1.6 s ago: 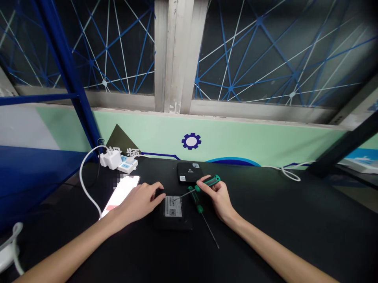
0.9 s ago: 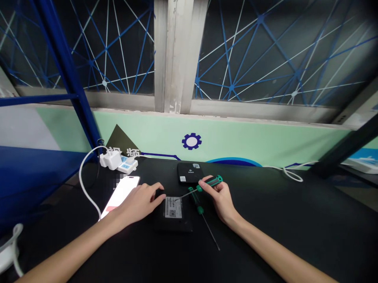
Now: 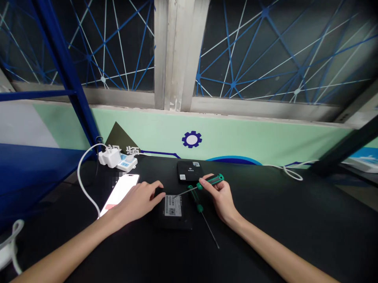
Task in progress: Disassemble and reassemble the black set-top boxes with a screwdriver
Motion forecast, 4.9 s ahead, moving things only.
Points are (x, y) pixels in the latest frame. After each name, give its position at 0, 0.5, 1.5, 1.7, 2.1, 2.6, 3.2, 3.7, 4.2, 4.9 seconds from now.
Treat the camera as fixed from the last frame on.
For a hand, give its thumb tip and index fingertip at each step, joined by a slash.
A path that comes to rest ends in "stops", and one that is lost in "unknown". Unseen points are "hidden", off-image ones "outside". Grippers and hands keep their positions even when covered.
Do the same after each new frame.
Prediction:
black set-top box with large grey label: (173, 210) (173, 210) (174, 210) (174, 210) (174, 210) (173, 210) (176, 219) stops
left hand: (163, 193)/(162, 191) (167, 200)/(166, 196) (165, 197)/(164, 202) (164, 198)/(163, 202) (164, 198)/(164, 202) (167, 199)/(160, 189) (170, 221)/(164, 197) (170, 219)/(163, 198) (170, 219)/(164, 198) (170, 213)/(164, 196)

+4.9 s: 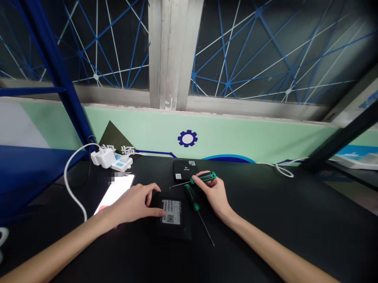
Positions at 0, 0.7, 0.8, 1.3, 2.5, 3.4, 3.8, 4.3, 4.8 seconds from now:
green-handled screwdriver: (193, 181) (188, 185) (188, 186) (187, 188) (197, 185) (203, 181) stops
left hand: (166, 211)/(160, 195) (168, 211)/(162, 194) (168, 211)/(162, 194) (169, 210)/(163, 194) (172, 198)/(161, 194) (171, 196)/(160, 194) (169, 196)/(162, 194) (167, 195)/(163, 193) (176, 214)/(183, 201)
right hand: (194, 176)/(197, 178) (189, 182)/(193, 182) (189, 182)/(192, 182) (185, 186)/(190, 185) (197, 177)/(201, 180) (203, 172)/(206, 176) stops

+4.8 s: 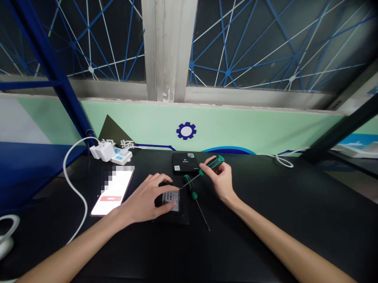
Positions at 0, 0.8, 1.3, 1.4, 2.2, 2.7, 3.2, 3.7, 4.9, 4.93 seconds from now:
green-handled screwdriver: (202, 172) (202, 172) (201, 172) (202, 172) (195, 175) stops
left hand: (173, 203)/(180, 192) (173, 203)/(180, 192) (172, 197)/(173, 183) (168, 191)/(168, 182) (160, 183)/(157, 187) stops
right hand: (200, 164)/(206, 166) (200, 164)/(206, 166) (200, 164)/(205, 167) (200, 163)/(206, 166) (193, 167)/(200, 171) stops

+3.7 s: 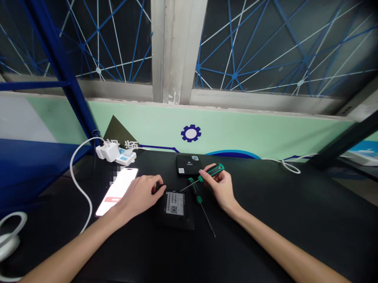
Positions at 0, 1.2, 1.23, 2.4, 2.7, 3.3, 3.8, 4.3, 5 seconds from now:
left hand: (164, 186)/(160, 190) (163, 186)/(159, 189) (163, 186)/(160, 189) (161, 182)/(155, 188) (161, 180)/(155, 187) (163, 183)/(158, 188) (162, 183)/(158, 188) (163, 183)/(157, 189) (168, 194)/(162, 186)

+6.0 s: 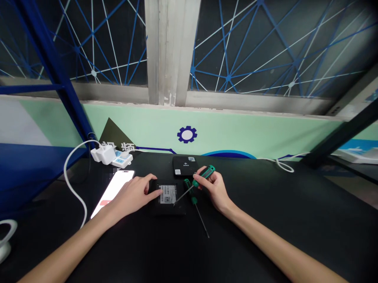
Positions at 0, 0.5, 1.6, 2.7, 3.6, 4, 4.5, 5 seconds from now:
green-handled screwdriver: (196, 184) (195, 185) (194, 177) (184, 169) (182, 170) stops
left hand: (161, 190)/(156, 183) (165, 202)/(151, 186) (162, 193)/(161, 183) (161, 189)/(162, 181) stops
right hand: (194, 175)/(198, 178) (192, 176)/(197, 180) (194, 172)/(199, 173) (179, 172)/(180, 167) (177, 177)/(181, 178) (176, 178)/(183, 180) (180, 177)/(179, 178) (177, 179)/(184, 180)

